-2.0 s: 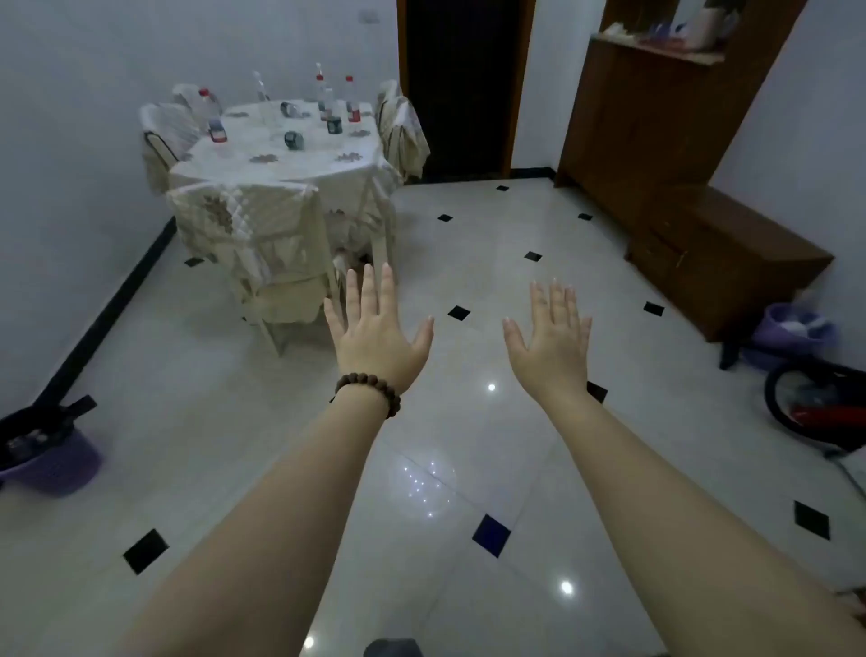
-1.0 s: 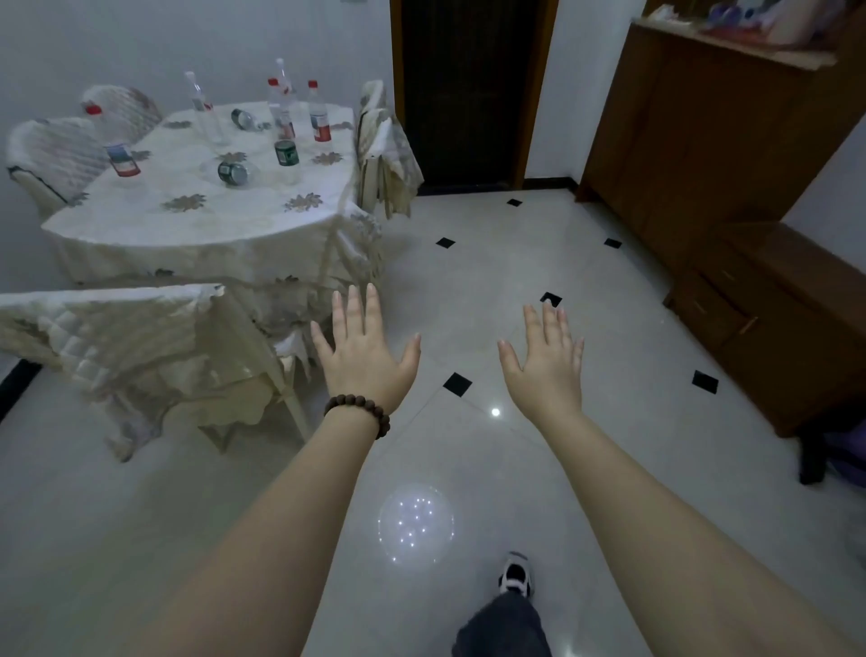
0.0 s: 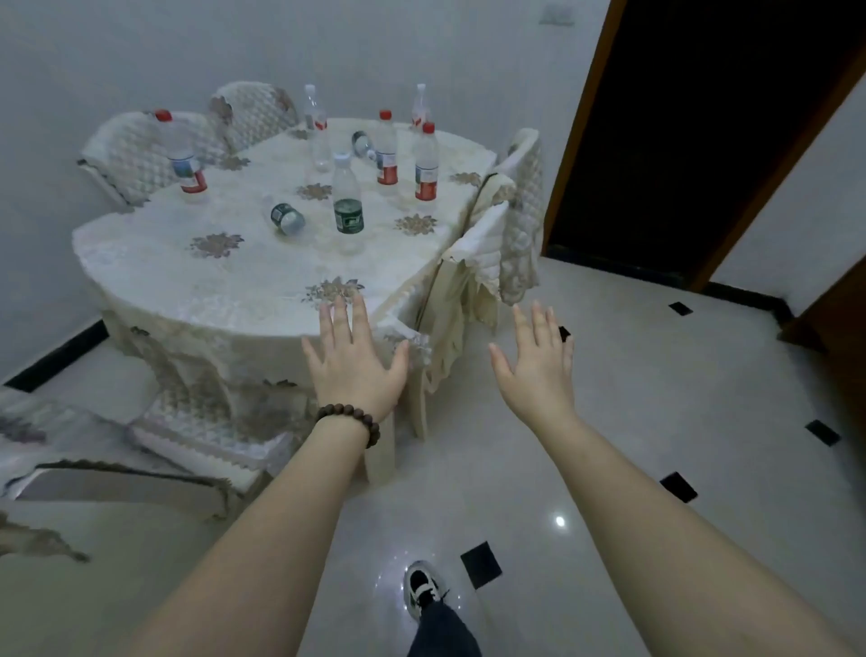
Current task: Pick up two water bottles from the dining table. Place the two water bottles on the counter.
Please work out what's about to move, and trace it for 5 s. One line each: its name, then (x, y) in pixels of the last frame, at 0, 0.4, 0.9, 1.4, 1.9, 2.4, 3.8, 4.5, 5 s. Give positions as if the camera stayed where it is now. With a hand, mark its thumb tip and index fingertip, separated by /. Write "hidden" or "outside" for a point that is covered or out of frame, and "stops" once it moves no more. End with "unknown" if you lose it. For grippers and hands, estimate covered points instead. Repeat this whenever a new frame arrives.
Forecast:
small green-label water bottle: (348, 203) (348, 203) (348, 203) (348, 203) (348, 203) (379, 165) (753, 238) outside hidden
red-capped water bottle: (426, 165) (426, 165) (426, 165) (426, 165) (426, 165) (427, 146) (852, 299) hidden hidden
left hand: (402, 339)/(353, 294) (379, 225)/(337, 197) (365, 197)/(323, 179) (376, 189)/(328, 179) (383, 172)/(352, 165) (401, 157)/(370, 148) (765, 247)/(762, 217) outside unknown
right hand: (495, 342)/(520, 305) (459, 213)/(473, 187) (428, 177)/(432, 157) (432, 166)/(430, 146) (430, 162)/(445, 135) (423, 148)/(430, 135) (823, 281)/outside unknown

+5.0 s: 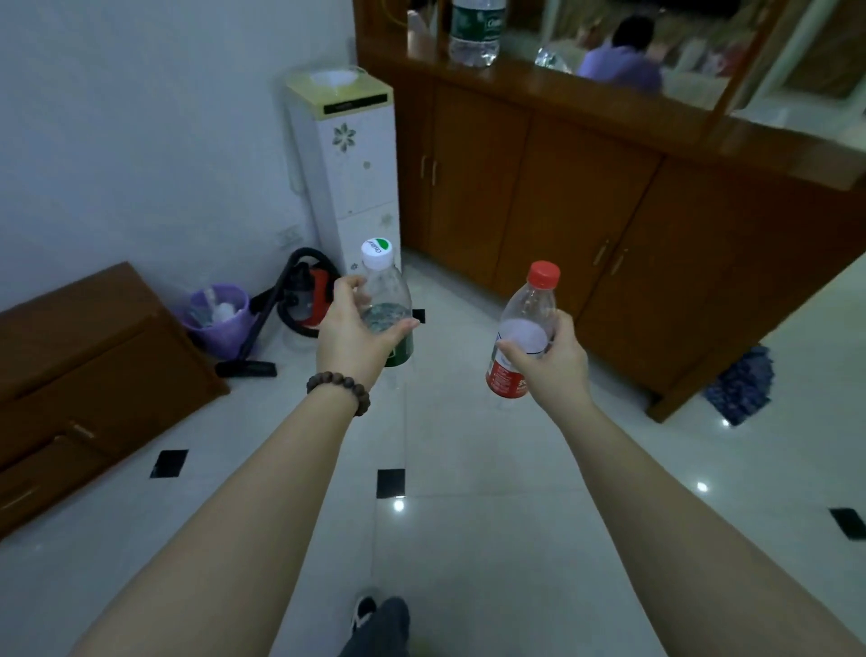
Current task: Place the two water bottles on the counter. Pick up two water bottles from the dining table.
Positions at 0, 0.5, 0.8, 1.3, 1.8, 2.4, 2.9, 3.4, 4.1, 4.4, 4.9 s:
small green-label water bottle: (386, 309) (420, 193) (434, 142) (468, 80) (489, 23) (497, 24) (496, 25) (496, 25) hidden hidden hidden
red-capped water bottle: (522, 332) (509, 210) (512, 161) (526, 85) (532, 21) (520, 21) (520, 22) (520, 22) hidden hidden hidden
left hand: (416, 318)/(367, 279) (441, 189)/(410, 165) (452, 136)/(426, 115) (483, 74)/(463, 57) (502, 19)/(484, 2) (508, 20)/(491, 10) (503, 20)/(483, 2) (558, 42)/(555, 21) (635, 130)/(662, 116) (625, 188)/(667, 183) (546, 309)/(602, 323)
right hand: (499, 339)/(539, 308) (491, 212)/(522, 192) (496, 158)/(526, 144) (513, 83)/(537, 71) (521, 21)/(541, 11) (510, 22)/(530, 13) (520, 20)/(540, 16) (572, 47)/(591, 43) (644, 147)/(674, 152) (612, 215)/(636, 231) (478, 337)/(469, 369)

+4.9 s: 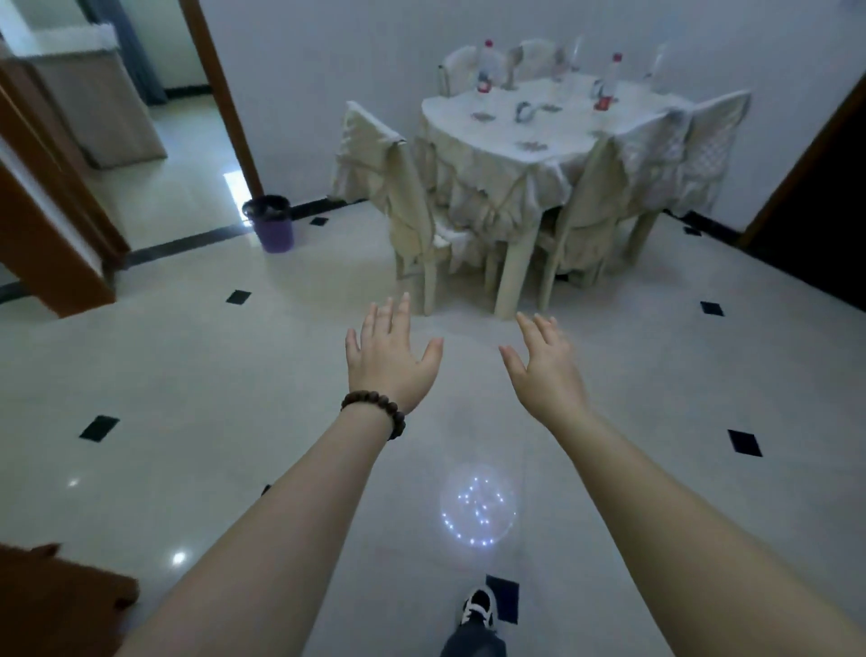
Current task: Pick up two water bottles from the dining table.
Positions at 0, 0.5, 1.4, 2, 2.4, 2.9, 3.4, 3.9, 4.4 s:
small green-label water bottle: (524, 112) (524, 112) (524, 112) (524, 112) (524, 112) (525, 107) (541, 105) (564, 91) (563, 90)
left hand: (434, 333)/(402, 291) (537, 236)/(513, 204) (506, 124)/(492, 108) (537, 91)/(526, 79) (539, 88)/(528, 78) (540, 100)/(516, 100) (549, 104)/(536, 103) (573, 94)/(560, 84) (573, 94)/(560, 83)
right hand: (506, 343)/(524, 312) (595, 253)/(611, 235) (546, 141)/(558, 134) (573, 104)/(582, 100) (571, 98)/(579, 95) (563, 100)/(570, 96) (577, 99)/(585, 94) (599, 85)/(623, 83) (598, 87)/(609, 87)

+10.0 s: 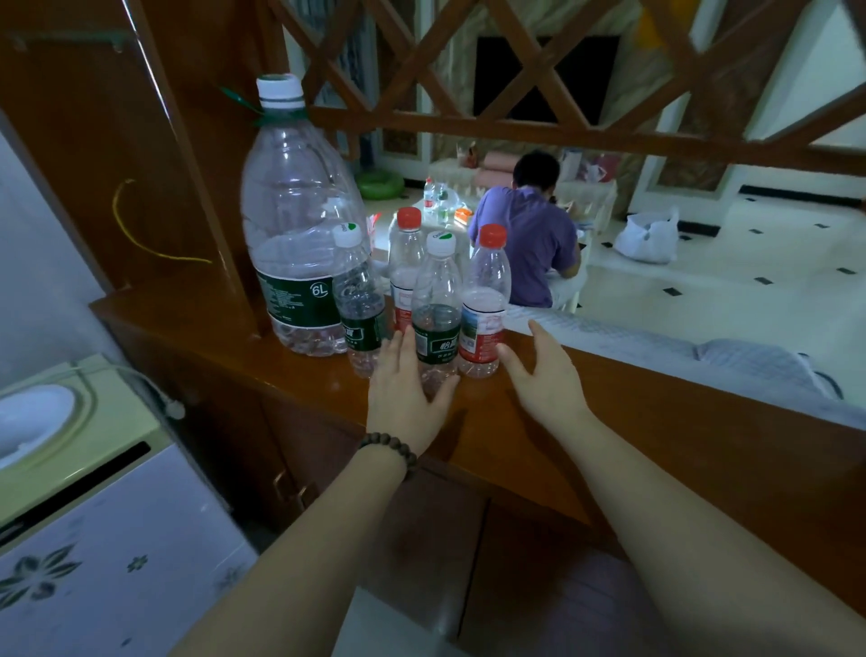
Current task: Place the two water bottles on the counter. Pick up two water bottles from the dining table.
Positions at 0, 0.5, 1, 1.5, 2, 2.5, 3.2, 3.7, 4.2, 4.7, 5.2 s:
left hand: (455, 371)/(405, 322) (503, 485)/(476, 410) outside unknown
right hand: (497, 342)/(532, 317) (588, 507)/(639, 463) unknown

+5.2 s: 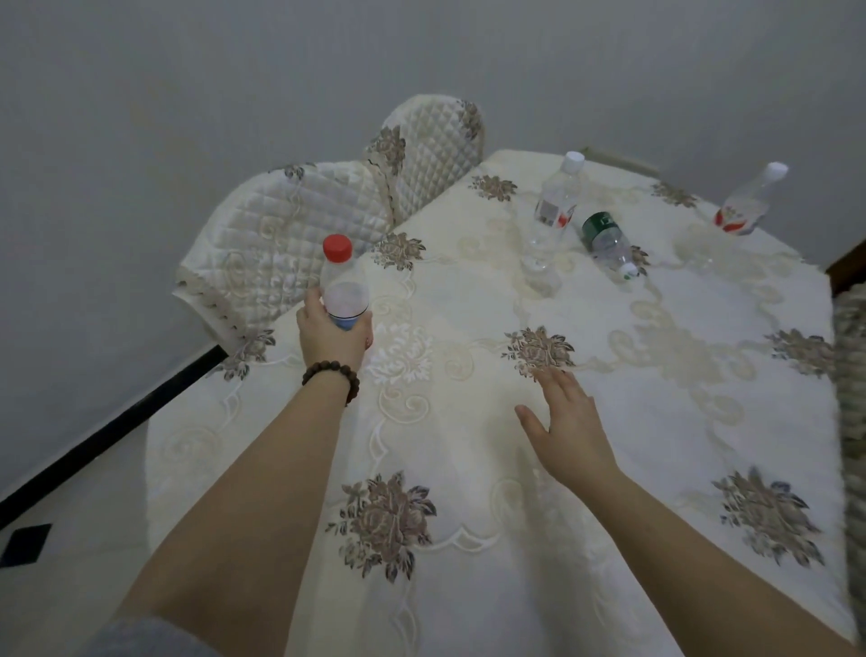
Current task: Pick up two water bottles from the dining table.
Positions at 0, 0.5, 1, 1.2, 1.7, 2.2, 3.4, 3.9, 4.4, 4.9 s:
red-capped water bottle: (346, 291) (484, 295) outside outside outside outside (819, 258) (801, 268) outside outside
clear white-capped bottle with red and white label: (737, 215) (737, 215) (737, 215) (737, 215) (737, 215) (737, 215) (737, 215) (744, 215) outside outside
left hand: (370, 311)/(326, 287) (514, 325)/(463, 284) outside outside outside outside (844, 256)/(812, 261) (822, 264)/(794, 272) outside outside
right hand: (520, 402)/(537, 365) (646, 424)/(671, 382) outside outside outside outside (806, 221)/(776, 180) (761, 226)/(739, 204) outside outside

